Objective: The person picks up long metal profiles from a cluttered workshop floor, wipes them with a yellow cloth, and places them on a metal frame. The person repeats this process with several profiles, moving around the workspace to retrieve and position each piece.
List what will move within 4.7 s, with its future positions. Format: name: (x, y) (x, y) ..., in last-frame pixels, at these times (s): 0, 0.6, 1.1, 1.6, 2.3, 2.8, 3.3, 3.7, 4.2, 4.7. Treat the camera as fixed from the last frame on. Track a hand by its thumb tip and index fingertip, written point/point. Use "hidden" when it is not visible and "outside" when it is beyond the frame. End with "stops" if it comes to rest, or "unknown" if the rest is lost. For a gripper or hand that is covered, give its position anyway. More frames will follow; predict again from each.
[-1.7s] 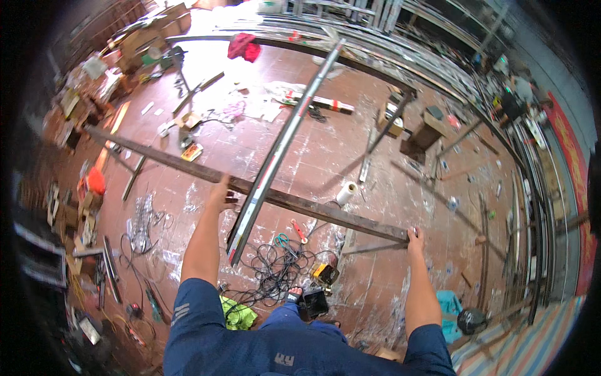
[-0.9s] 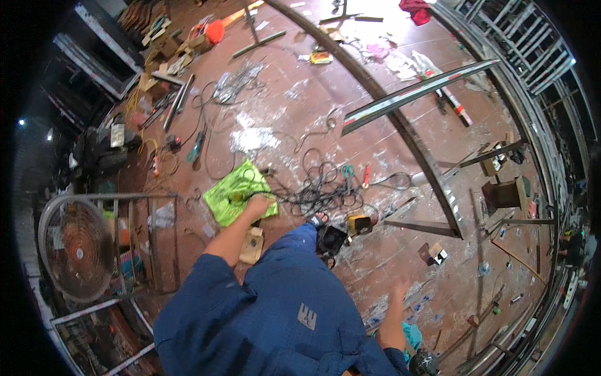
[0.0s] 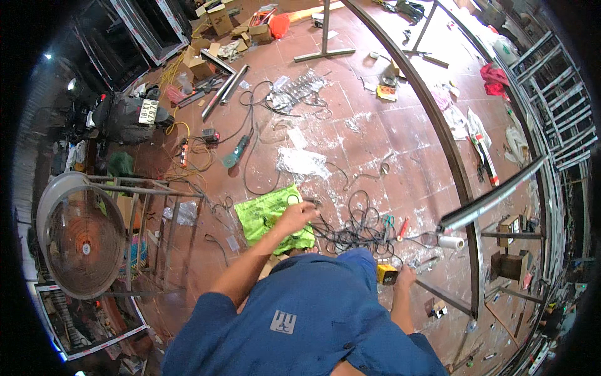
steel sawhorse: (443, 132) (443, 132) (443, 132) (443, 132) (443, 132) (443, 132) (443, 132) (443, 132) (363, 20) (349, 23)
steel sawhorse: (526, 127) (526, 127) (526, 127) (526, 127) (526, 127) (526, 127) (526, 127) (526, 127) (476, 61) (472, 62)
left hand: (319, 214)/(313, 208) (256, 165)/(254, 169) (275, 137)/(273, 143) (239, 28)/(239, 33) (263, 28)/(262, 30) outside outside (381, 1)/(379, 5) (443, 6)/(441, 11) (439, 10)/(437, 12)
right hand: (405, 266)/(403, 268) (370, 138)/(372, 144) (367, 18)/(375, 16) (382, 25)/(387, 38) (374, 24)/(375, 34) (352, 5)/(353, 10) (348, 4)/(352, 4) (341, 1)/(338, 2) outside outside/(307, 1)

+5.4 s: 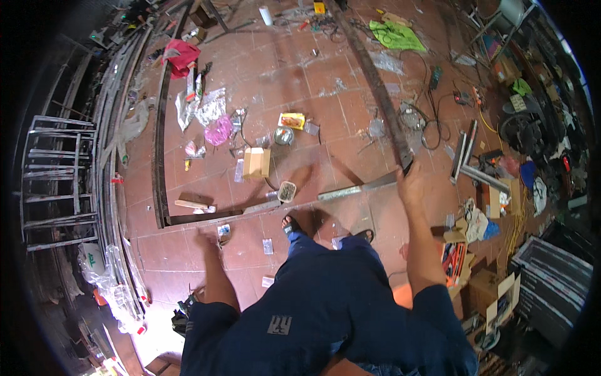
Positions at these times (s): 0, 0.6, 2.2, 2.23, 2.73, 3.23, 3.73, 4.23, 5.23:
steel sawhorse: (371, 75) (268, 55) stops
left hand: (202, 227)/(208, 227) (396, 152)/(385, 147) (378, 129)/(362, 124) (380, 126)/(364, 123) (368, 73)/(368, 79) outside (367, 19)/(368, 21) outside outside
right hand: (400, 168)/(415, 157) (425, 234)/(424, 231) (488, 106)/(489, 111) (488, 100)/(488, 104) (468, 86)/(468, 88) (447, 36)/(448, 40) outside/(422, 1) outside outside

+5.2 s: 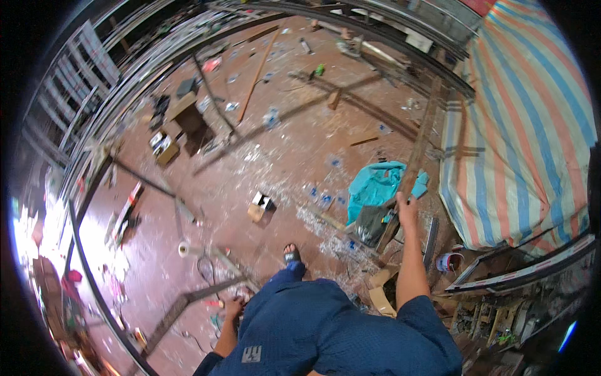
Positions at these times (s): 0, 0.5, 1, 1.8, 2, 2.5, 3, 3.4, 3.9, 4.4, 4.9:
dark metal profile: (376, 30) (376, 30) (376, 30) (373, 27) (369, 26) (384, 38) (379, 83) (408, 151) (415, 279) (418, 355) (432, 368)
left hand: (243, 297)/(242, 296) (234, 170)/(233, 172) (281, 104)/(279, 108) (356, 39)/(364, 29) (354, 37)/(361, 31) (362, 46)/(370, 49) (377, 92)/(376, 98) (426, 174)/(407, 175) (426, 294)/(400, 286) (420, 344)/(398, 335) (423, 354)/(407, 350)
right hand: (397, 194)/(411, 195) (400, 182)/(421, 187) (420, 136)/(436, 146) (367, 143)/(371, 157) (317, 161)/(314, 164) (339, 155)/(335, 163) (277, 195)/(276, 196) (257, 253)/(257, 254) (229, 248)/(229, 244) (266, 356)/(264, 352) outside

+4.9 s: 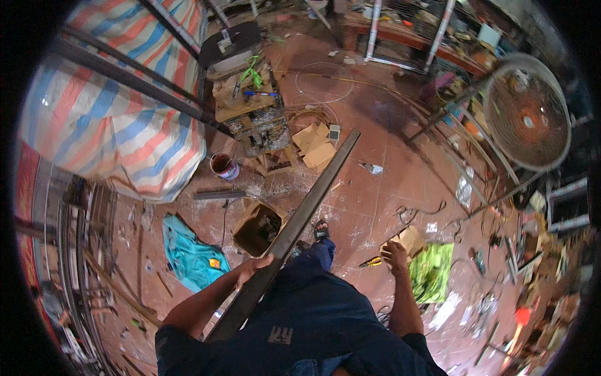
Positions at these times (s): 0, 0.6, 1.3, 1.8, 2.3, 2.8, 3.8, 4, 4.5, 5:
dark metal profile: (263, 275) (336, 239) (439, 265) (421, 225) (402, 213) (392, 210) (387, 208) (390, 210) (376, 198) (374, 196)
left hand: (270, 256)/(274, 273) (345, 251)/(336, 264) (474, 302)/(482, 311) (467, 263)/(472, 269) (447, 255)/(454, 263) (446, 257)/(454, 266) (431, 246)/(440, 256) stops
right hand: (389, 242)/(388, 243) (334, 161)/(337, 169) (343, 195)/(340, 194) (331, 174)/(331, 164) (311, 160)/(313, 145) (311, 161)/(312, 150) (299, 150)/(297, 143) (298, 149)/(297, 141) (300, 150)/(304, 139) (299, 152)/(304, 142)

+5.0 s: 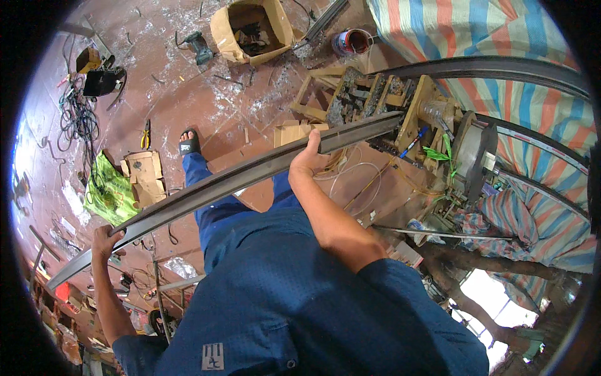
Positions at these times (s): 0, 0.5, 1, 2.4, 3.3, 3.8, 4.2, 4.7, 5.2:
dark metal profile: (202, 193) (199, 193) (179, 203) (80, 254) hidden hidden hidden hidden hidden
left hand: (124, 234)/(109, 239) (123, 233)/(111, 236) (126, 235)/(115, 239) (85, 248)/(81, 252) unknown
right hand: (315, 131)/(321, 143) (318, 130)/(321, 140) (321, 132)/(322, 139) (260, 102)/(266, 110) (282, 29)/(273, 39) outside outside/(193, 8) unknown

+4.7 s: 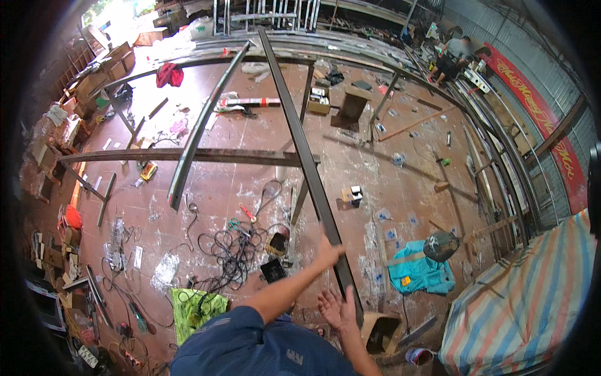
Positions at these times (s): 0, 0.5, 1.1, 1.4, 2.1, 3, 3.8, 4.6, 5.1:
dark metal profile: (304, 155) (285, 165) (264, 180) (250, 168) (264, 130) (264, 130) hidden hidden hidden
left hand: (343, 248)/(322, 225) (296, 216)/(279, 207) (255, 241)/(259, 250) (226, 235)/(217, 234) (361, 207)/(358, 194) (372, 167)/(364, 169) (444, 160)/(439, 161) (495, 154)/(499, 149) (489, 153)/(496, 155)
right hand: (357, 290)/(333, 290) (389, 345)/(381, 346) (383, 372)/(377, 375) (396, 353)/(390, 355) (444, 289)/(441, 290) (466, 246)/(467, 262) (479, 256)/(477, 265) (448, 195)/(445, 194) (460, 193)/(454, 195)

